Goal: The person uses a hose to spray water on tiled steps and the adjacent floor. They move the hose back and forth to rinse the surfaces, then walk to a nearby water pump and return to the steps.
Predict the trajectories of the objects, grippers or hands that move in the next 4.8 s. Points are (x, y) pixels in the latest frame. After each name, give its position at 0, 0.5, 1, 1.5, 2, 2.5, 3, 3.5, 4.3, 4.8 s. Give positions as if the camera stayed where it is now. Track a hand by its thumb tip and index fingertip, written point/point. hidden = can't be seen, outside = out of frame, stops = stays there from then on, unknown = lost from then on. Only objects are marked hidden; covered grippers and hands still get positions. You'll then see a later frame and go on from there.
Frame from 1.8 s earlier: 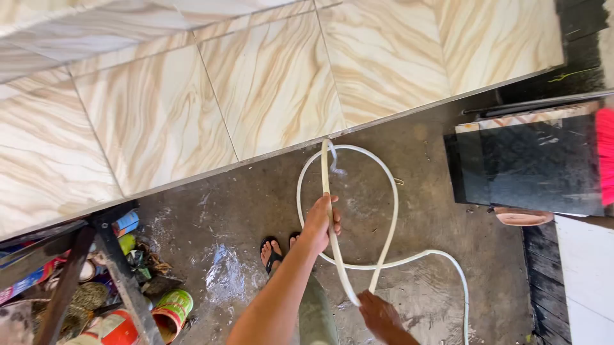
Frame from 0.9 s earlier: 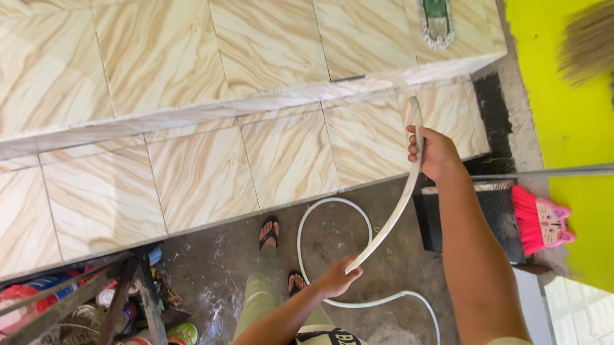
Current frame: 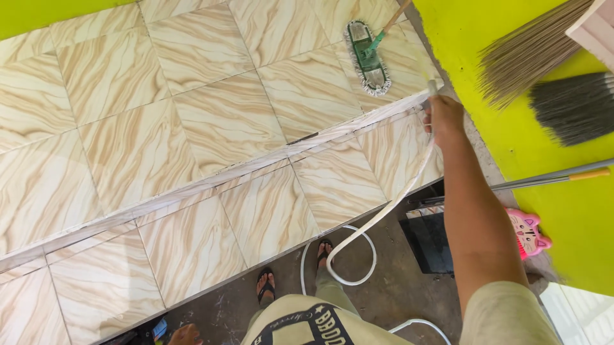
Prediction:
white water hose: (372, 222) (385, 201) (384, 194) (366, 208) (360, 218) (377, 207) (407, 194) (410, 198) (411, 213) (415, 215)
left hand: (195, 319)/(195, 323) (246, 306)/(243, 309) (256, 277)/(255, 279) (229, 287)/(227, 289) (252, 256)/(250, 256) (335, 168)/(327, 162) (383, 146)/(370, 132) (387, 156)/(372, 144) (379, 169)/(362, 158) (369, 171)/(352, 160)
right hand: (432, 100)/(425, 102) (446, 63)/(436, 73) (434, 78)/(429, 85) (411, 103)/(406, 111) (397, 122)/(393, 129) (396, 133)/(389, 142) (410, 132)/(404, 140) (415, 137)/(409, 145) (415, 160)/(410, 168) (417, 165)/(411, 174)

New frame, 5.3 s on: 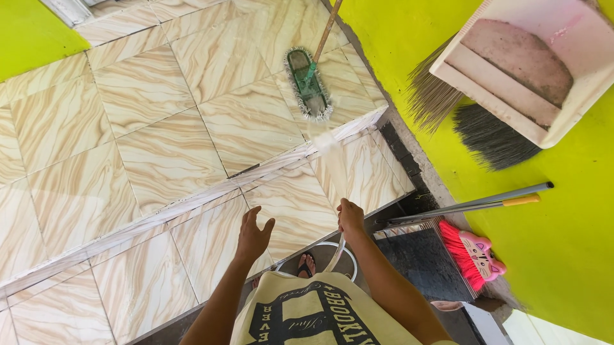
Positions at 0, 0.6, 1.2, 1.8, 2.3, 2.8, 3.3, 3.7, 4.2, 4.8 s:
white water hose: (338, 255) (331, 255) (327, 255) (330, 257) (330, 260) (331, 258) (323, 249) (318, 242) (316, 237) (315, 226)
left hand: (272, 220)/(260, 209) (257, 225)/(245, 213) (250, 229)/(237, 217) (258, 229)/(245, 216) (262, 231)/(248, 218) (262, 232)/(249, 220) (260, 234)/(246, 223) (259, 237)/(244, 226) stops
right hand: (343, 201)/(337, 210) (338, 202)/(333, 210) (338, 194)/(334, 201) (338, 199)/(334, 207) (338, 202)/(334, 209) (338, 201)/(333, 208) (334, 182)/(330, 189) (331, 170)/(327, 177) (328, 159)/(325, 166) (337, 130)/(333, 137)

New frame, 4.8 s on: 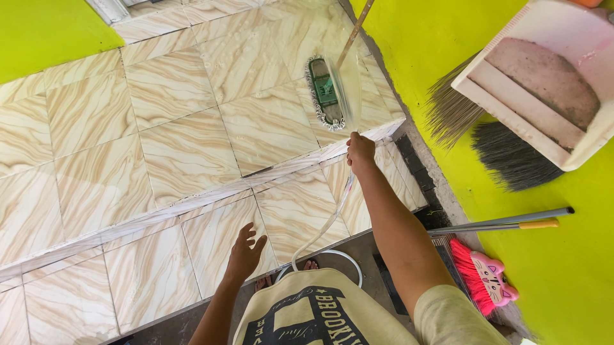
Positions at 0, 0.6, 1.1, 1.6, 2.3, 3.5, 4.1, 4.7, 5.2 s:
white water hose: (323, 231) (320, 228) (317, 228) (316, 228) (312, 229) (327, 246) (329, 248) (334, 250) (337, 248)
left hand: (266, 237)/(252, 226) (264, 238)/(251, 226) (261, 239)/(247, 228) (261, 239)/(247, 228) (259, 241)/(245, 230) (262, 241)/(248, 230) (261, 244)/(247, 233) stops
right hand: (353, 137)/(348, 144) (357, 117)/(351, 124) (353, 116)/(348, 123) (350, 115)/(345, 122) (335, 116)/(330, 124) (349, 173)/(344, 181) (352, 178)/(346, 185) (361, 179)/(355, 187) (362, 175)/(357, 182)

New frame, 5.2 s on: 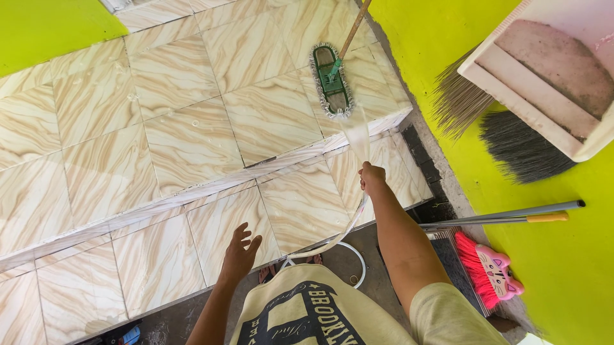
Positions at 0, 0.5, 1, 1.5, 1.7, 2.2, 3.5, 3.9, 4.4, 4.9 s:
white water hose: (339, 239) (333, 235) (343, 228) (348, 225) (347, 221) (341, 217) (300, 229) (321, 231) (300, 237) (242, 249)
left hand: (260, 237)/(246, 225) (261, 238)/(247, 226) (258, 239)/(247, 227) (261, 238)/(251, 225) (261, 240)/(250, 228) (260, 243)/(248, 230) (237, 260)/(224, 253) (238, 262)/(226, 254) (219, 271)/(208, 264) (161, 299)/(154, 293)
right hand: (366, 165)/(360, 173) (359, 153)/(353, 161) (379, 173)/(375, 167) (392, 137)/(385, 144) (389, 119)/(388, 124) (382, 100)/(375, 110) (266, 143)/(267, 150) (330, 142)/(328, 151) (292, 144)/(292, 153) (192, 177)/(198, 182)

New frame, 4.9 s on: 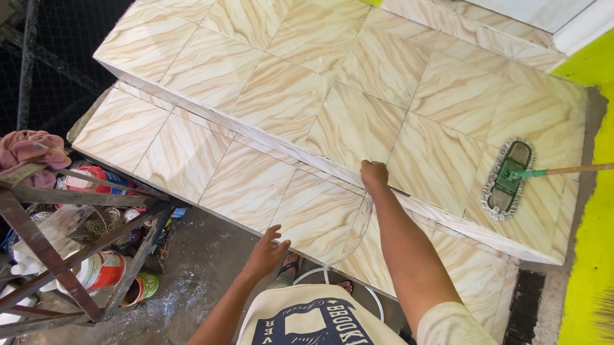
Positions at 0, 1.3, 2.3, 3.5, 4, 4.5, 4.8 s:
white water hose: (349, 251) (313, 236) (303, 233) (300, 231) (292, 235) (292, 239) (309, 251)
left hand: (289, 240)/(279, 227) (253, 228)/(246, 217) (255, 225)/(248, 214) (254, 226)/(246, 214) (252, 227)/(244, 215) (252, 229)/(245, 216) (259, 228)/(254, 216)
right hand: (364, 165)/(360, 171) (305, 151)/(304, 158) (290, 139)/(290, 148) (278, 135)/(278, 144) (254, 144)/(257, 152) (259, 156)/(261, 164) (303, 171)/(302, 179)

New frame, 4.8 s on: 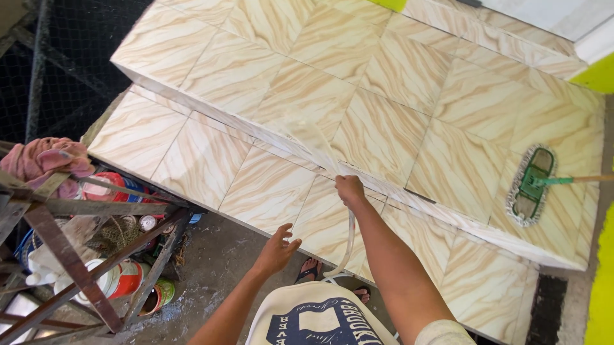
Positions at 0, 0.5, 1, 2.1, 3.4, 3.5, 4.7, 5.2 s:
white water hose: (344, 261) (364, 283) (361, 282) outside outside outside outside outside
left hand: (299, 239)/(290, 227) (316, 241)/(308, 225) (309, 247)/(304, 230) (393, 306)/(387, 282) (406, 326)/(398, 298) (406, 325)/(399, 298) (399, 322)/(394, 298) (385, 327)/(377, 300)
right hand: (337, 180)/(334, 188) (403, 225)/(397, 230) (391, 208)/(387, 214) outside outside outside outside outside

